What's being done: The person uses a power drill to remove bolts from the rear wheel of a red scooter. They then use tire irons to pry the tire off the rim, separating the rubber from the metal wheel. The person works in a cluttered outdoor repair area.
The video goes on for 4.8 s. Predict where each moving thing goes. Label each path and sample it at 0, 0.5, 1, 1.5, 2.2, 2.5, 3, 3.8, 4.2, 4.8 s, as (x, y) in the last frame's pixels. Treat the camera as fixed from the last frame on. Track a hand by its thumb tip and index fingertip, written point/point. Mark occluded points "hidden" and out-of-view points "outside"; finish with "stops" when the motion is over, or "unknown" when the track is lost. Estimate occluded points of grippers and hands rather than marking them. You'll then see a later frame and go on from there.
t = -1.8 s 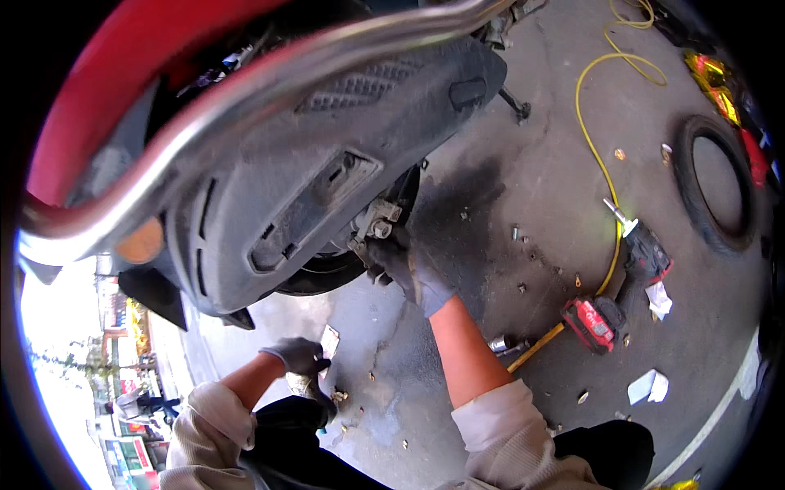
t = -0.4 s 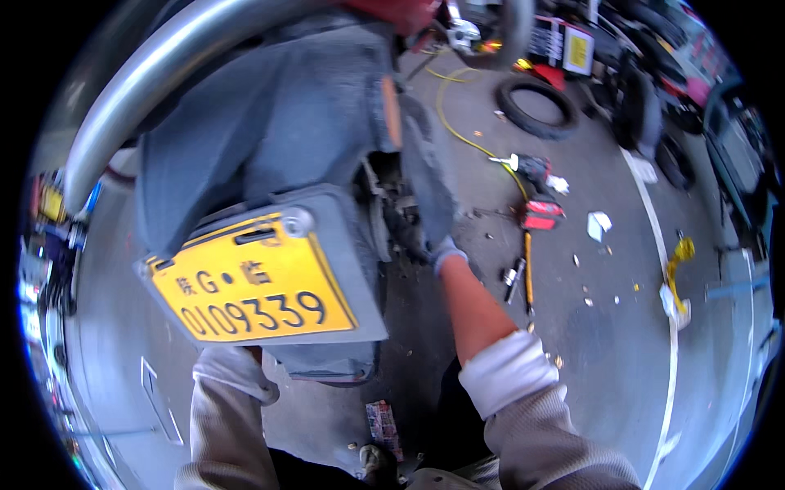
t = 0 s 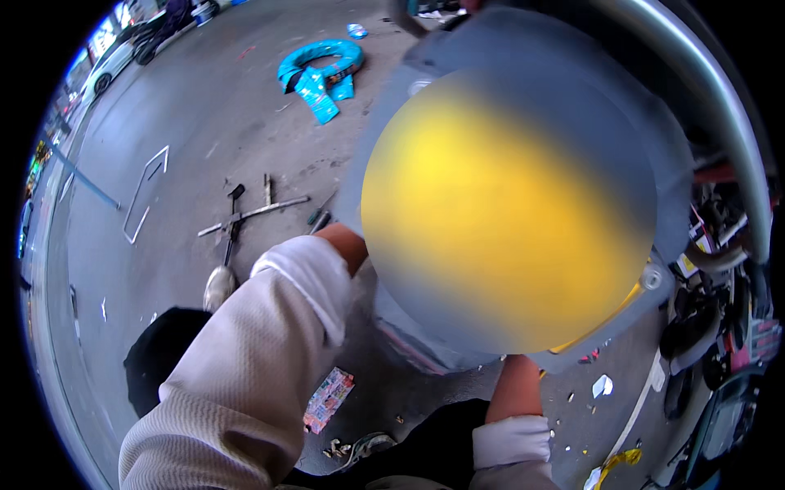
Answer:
scooter wheel with black tire: (476, 267) (486, 284) (464, 317) (445, 343) (453, 324) (459, 325) (434, 294) (429, 279) (428, 270) (390, 219)
flat steel tire iron: hidden (347, 249) (347, 249) (347, 249) (347, 249) (347, 249) (347, 249) (345, 241) (321, 218) (351, 200)
steel tire iron with curved tip: hidden (347, 223) (347, 223) (347, 223) (347, 223) (347, 223) (347, 223) (348, 228) (318, 204) (333, 181)
cross-shaped metal tool with orange knob: (235, 222) (235, 222) (235, 222) (235, 222) (235, 222) (268, 212) (235, 210) (253, 190) stops
green-handled screwdriver: (319, 213) (319, 213) (319, 213) (319, 213) (304, 193) (273, 175) stops
left hand: (411, 218)/(407, 214) (436, 224)/(438, 226) (418, 196)/(429, 194) (313, 248)/(328, 253) (290, 245)/(299, 247) (264, 240)/(271, 236) (236, 210)/(244, 211) (334, 244)/(350, 248) (320, 213)/(329, 213) (294, 158)/(300, 170)
right hand: (509, 281)/(510, 274) (517, 326)/(519, 320) (468, 363)/(473, 357) (446, 388)/(453, 383) (450, 374)/(460, 368) (446, 374)/(460, 372) (430, 332)/(432, 338) (434, 318)/(423, 326) (435, 314)/(428, 319) (279, 239)/(283, 236)

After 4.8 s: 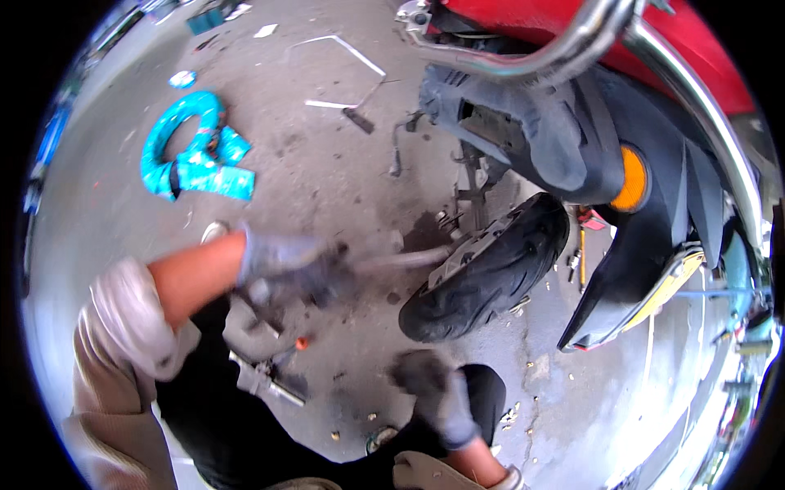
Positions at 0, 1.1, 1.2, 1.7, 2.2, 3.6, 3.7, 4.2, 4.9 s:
scooter wheel with black tire: (486, 269) (502, 276) (488, 276) (400, 227) (364, 183) (373, 182) (372, 177) (379, 179) (378, 184)
flat steel tire iron: (386, 261) (370, 356) stops
steel tire iron with curved tip: (380, 267) (357, 307) stops
left hand: (342, 287)/(349, 289) (549, 236)/(545, 249) (526, 237)/(526, 251) (361, 196)/(423, 166) (330, 124)/(360, 107) (395, 131)/(412, 134) (391, 127)/(413, 129) (402, 127)/(418, 129) (334, 137)/(352, 135)
right hand: (408, 364)/(403, 357) (467, 269)/(504, 315) (427, 270)/(462, 324) (394, 381)/(395, 371) (456, 248)/(433, 254) (426, 192)/(447, 219) (379, 157)/(408, 165) (357, 151)/(383, 146) (360, 149)/(389, 152)

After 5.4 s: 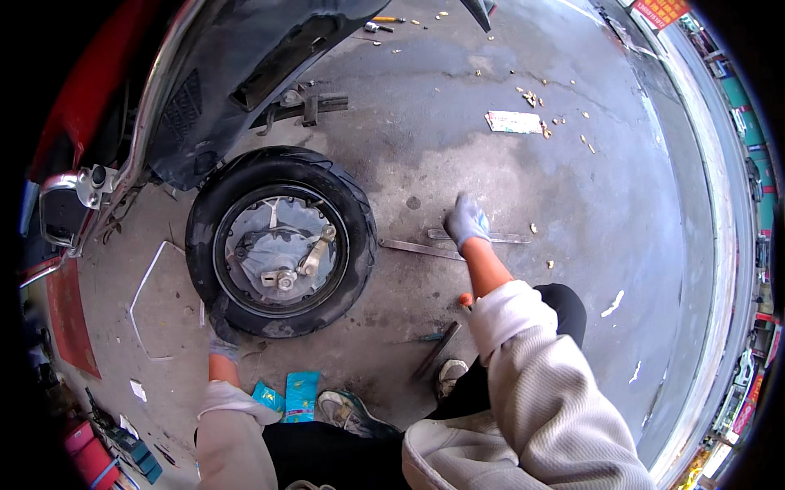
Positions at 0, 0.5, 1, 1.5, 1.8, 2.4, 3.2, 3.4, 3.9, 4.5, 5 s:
scooter wheel with black tire: (281, 243) (274, 247) (291, 241) (295, 240) (288, 242) (293, 229) (291, 231) (288, 229) (280, 235) (270, 255) (279, 248)
flat steel tire iron: (476, 236) (460, 188) (357, 198) (335, 211) (326, 214) (373, 171) (333, 226) (330, 222) (319, 216) (303, 240) (303, 240)
left hand: (220, 297)/(226, 282) (221, 301)/(223, 284) (241, 296)/(242, 284) (241, 293)/(242, 280) (234, 305)/(239, 289) (279, 314)/(278, 305) (258, 314)/(264, 295) (251, 317)/(255, 297) (206, 266)/(212, 258) (225, 213)/(200, 180) (256, 218)/(223, 166)
right hand: (454, 207)/(459, 205) (462, 185)/(456, 181) (401, 205)/(396, 209) (371, 250)/(354, 233) (351, 233)/(344, 244) (401, 171)/(398, 192) (333, 280)/(347, 273) (312, 286)/(316, 279) (309, 243)/(321, 242) (309, 262)/(312, 253) (425, 255)/(422, 245)

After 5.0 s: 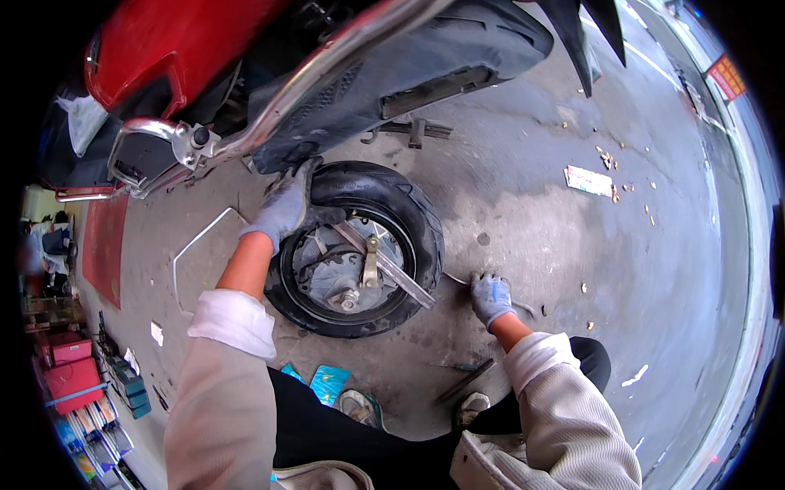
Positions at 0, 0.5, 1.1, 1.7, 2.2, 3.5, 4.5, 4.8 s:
scooter wheel with black tire: (352, 250) (345, 251) (335, 253) (336, 252) (348, 253) (351, 253) (340, 252) (350, 248)
steel tire iron with curved tip: (488, 292) (493, 253) (397, 255) (381, 255) (372, 261) (418, 279) (371, 223) (402, 280)
left hand: (338, 217)/(314, 157) (305, 232)/(271, 192) (295, 231)/(264, 198) (312, 228)/(281, 183) (331, 207)/(322, 160) (335, 211)/(331, 160) (290, 240)/(262, 209) (297, 234)/(266, 205)
right hand: (480, 289)/(480, 279) (555, 263)/(519, 257) (435, 307)/(429, 266) (408, 284)/(401, 260) (369, 293)/(372, 287) (429, 311)/(428, 315) (399, 247)/(398, 231) (397, 323)/(410, 292)

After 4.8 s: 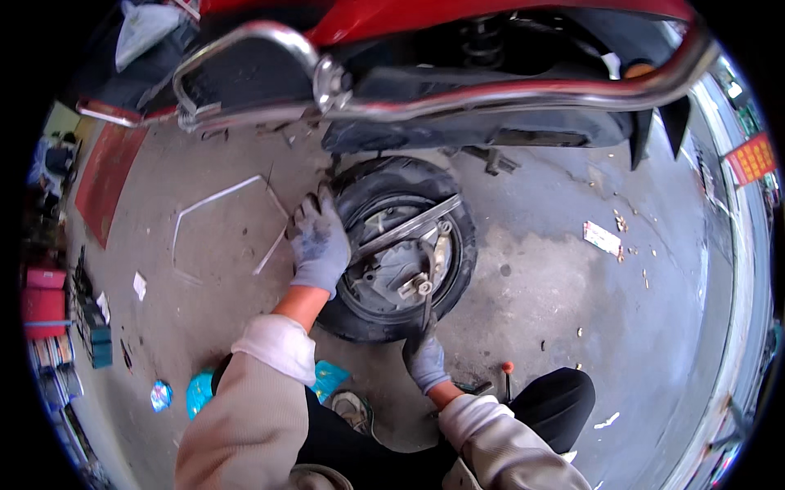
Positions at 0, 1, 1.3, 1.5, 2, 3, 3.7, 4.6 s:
steel tire iron with curved tip: (429, 292) (426, 231) (427, 228) (424, 249) (426, 252) (471, 257) (505, 279) hidden
left hand: (337, 223)/(315, 185) (334, 237)/(312, 197) (334, 236)/(314, 196) (344, 236)/(321, 190) (343, 230)/(319, 181) (324, 216)/(310, 201) (329, 234)/(310, 206) (353, 240)/(355, 225)
right hand: (411, 332)/(431, 305) (446, 270)/(446, 265) (454, 271)/(450, 254) (426, 291)/(446, 267) (439, 303)/(444, 295) (479, 290)/(485, 283) (539, 292)/(536, 288) (362, 230)/(356, 221)

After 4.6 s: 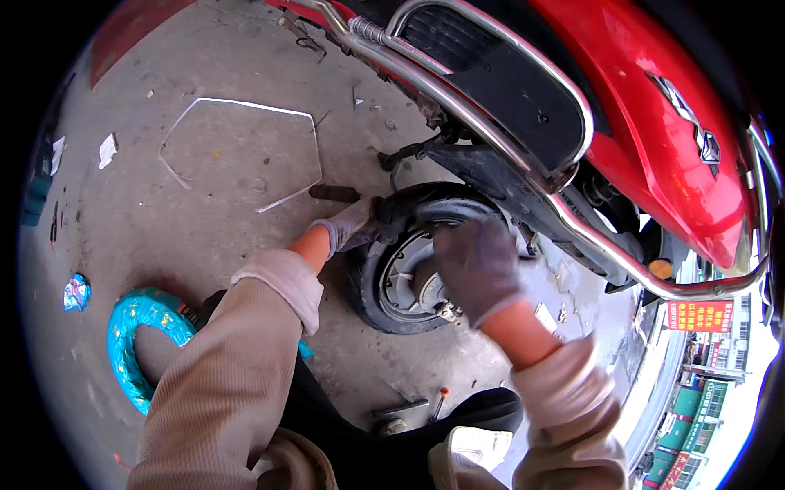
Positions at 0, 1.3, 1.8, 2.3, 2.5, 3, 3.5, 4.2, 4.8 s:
scooter wheel with black tire: (420, 260) (418, 256) (429, 259) (432, 264) (429, 258) (440, 265) (420, 253) (434, 263) (434, 262)
steel tire iron with curved tip: hidden (396, 282) (439, 293) (472, 246) (467, 265) (447, 275) (432, 275) (460, 260) (442, 272)
left hand: (389, 237)/(391, 222) (366, 199)/(390, 201) (380, 275)/(377, 236) (409, 231)/(415, 227) (408, 202)/(416, 202) (423, 203)/(427, 200) (367, 249)/(374, 231) (411, 242)/(417, 231) (398, 231)/(414, 216)
right hand: (446, 251)/(440, 239) (392, 324)/(408, 311) (468, 338)/(467, 319) (499, 271)/(502, 264) (493, 296)/(491, 284) (449, 311)/(470, 297) (420, 317)/(436, 296) (488, 284)/(485, 272) (448, 299)/(462, 291)

